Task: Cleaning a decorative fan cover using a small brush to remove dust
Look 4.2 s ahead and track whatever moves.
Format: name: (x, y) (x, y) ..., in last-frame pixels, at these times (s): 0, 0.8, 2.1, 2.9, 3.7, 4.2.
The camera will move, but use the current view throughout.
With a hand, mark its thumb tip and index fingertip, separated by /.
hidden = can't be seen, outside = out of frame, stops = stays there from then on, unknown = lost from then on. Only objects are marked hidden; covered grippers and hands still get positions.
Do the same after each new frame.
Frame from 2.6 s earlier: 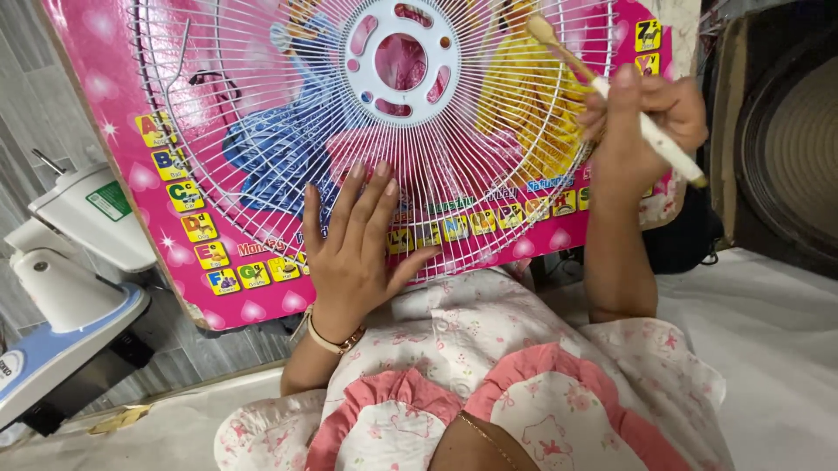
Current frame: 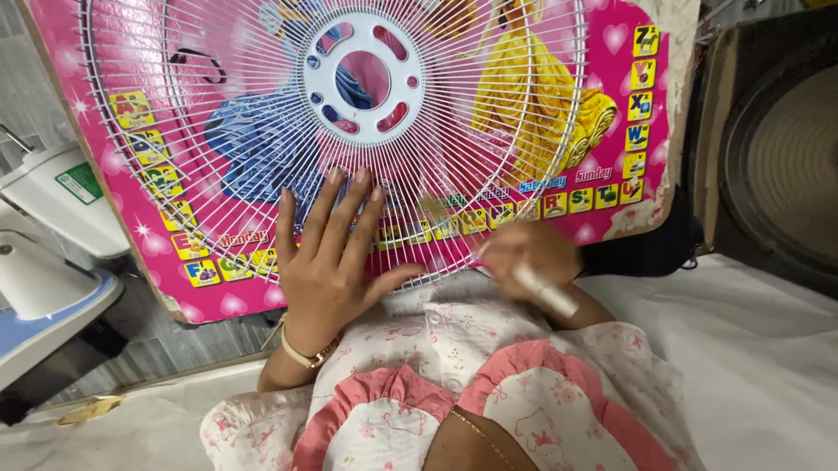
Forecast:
white wire fan cover: (361, 79) (369, 84) (365, 78) (387, 80) (391, 88) (392, 88)
white and gold toothbrush: (504, 259) (586, 209) (482, 258) (533, 109) (497, 280) (587, 227)
left hand: (433, 265)/(381, 187) (434, 265)/(379, 191) (426, 260)/(383, 198) (383, 275)/(334, 190) (442, 268)/(396, 179) (445, 267)/(398, 183)
right hand: (527, 247)/(529, 251) (593, 151)/(583, 181) (470, 240)/(473, 246) (493, 133)/(503, 102) (501, 275)/(507, 274) (523, 291)/(530, 290)

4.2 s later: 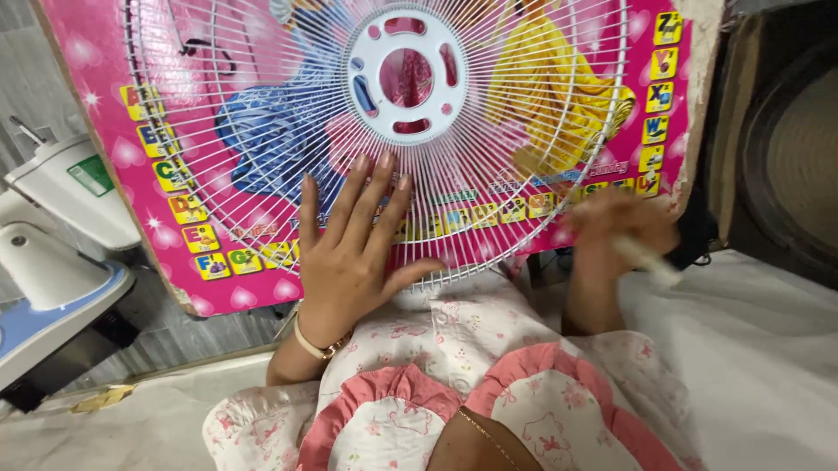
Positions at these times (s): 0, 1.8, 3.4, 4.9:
white wire fan cover: (405, 77) (400, 74) (407, 79) (404, 59)
white and gold toothbrush: (600, 222) (534, 243) (502, 281) (562, 143)
left hand: (454, 261)/(409, 175) (448, 257)/(405, 173) (354, 238)/(357, 202) (380, 267)/(324, 199)
right hand: (533, 286)/(539, 285) (536, 206)/(545, 212) (503, 272)/(506, 271) (506, 167)/(536, 130)

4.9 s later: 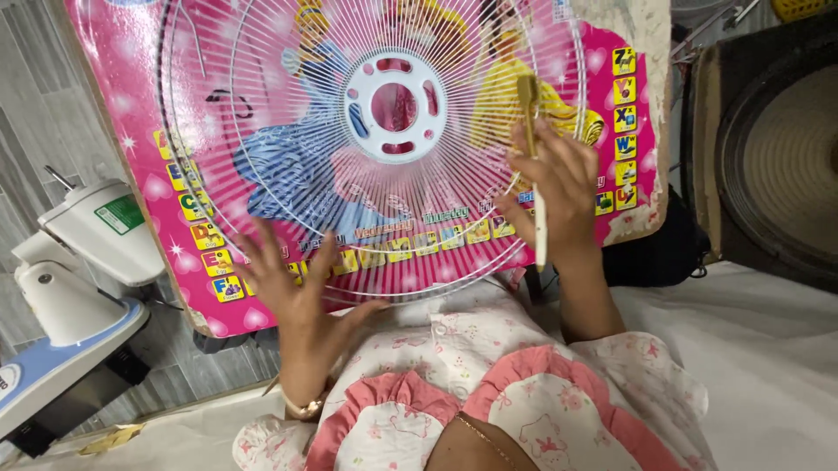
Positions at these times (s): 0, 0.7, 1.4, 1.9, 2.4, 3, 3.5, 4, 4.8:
white and gold toothbrush: (536, 170) (502, 266) (517, 238) (526, 241) (483, 257) (467, 282) (586, 224) (512, 281) (583, 249)
left hand: (381, 290)/(328, 230) (413, 269)/(352, 201) (443, 261)/(398, 195) (431, 253)/(407, 215) (402, 249)/(389, 225) (400, 254)/(385, 220) (400, 252)/(390, 227) stops
right hand: (488, 194)/(511, 161) (483, 256)/(487, 254) (491, 229)/(507, 247) (502, 232)/(498, 240) (487, 254)/(489, 252) (466, 273)/(462, 271) (537, 206)/(540, 225) (505, 278)/(515, 281) (557, 234)/(568, 249)

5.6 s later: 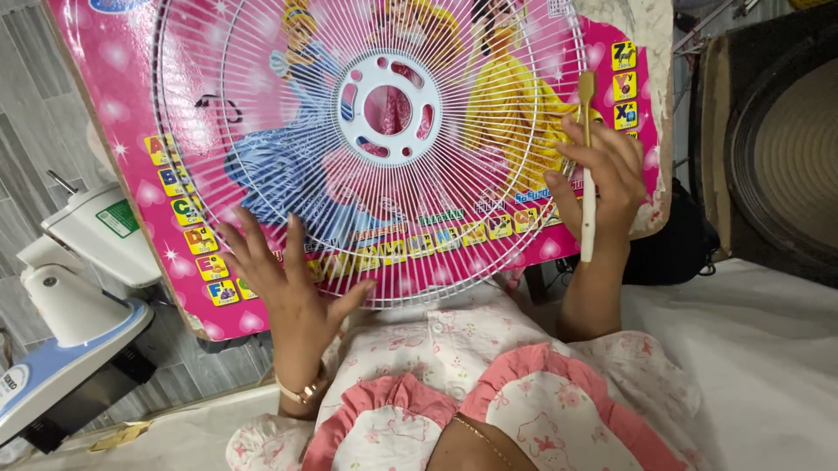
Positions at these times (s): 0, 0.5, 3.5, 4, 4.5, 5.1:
white and gold toothbrush: (587, 166) (542, 265) (500, 279) (617, 207) (531, 280) (576, 151)
left hand: (383, 280)/(294, 216) (283, 240)/(233, 197) (382, 280)/(383, 279) (385, 281)/(385, 280) (385, 280)/(387, 276) (385, 273)/(387, 268)
right hand: (541, 170)/(559, 152) (506, 261)/(523, 245) (528, 257)/(529, 263) (621, 204)/(608, 211) (541, 258)/(554, 261) (532, 172)/(547, 144)

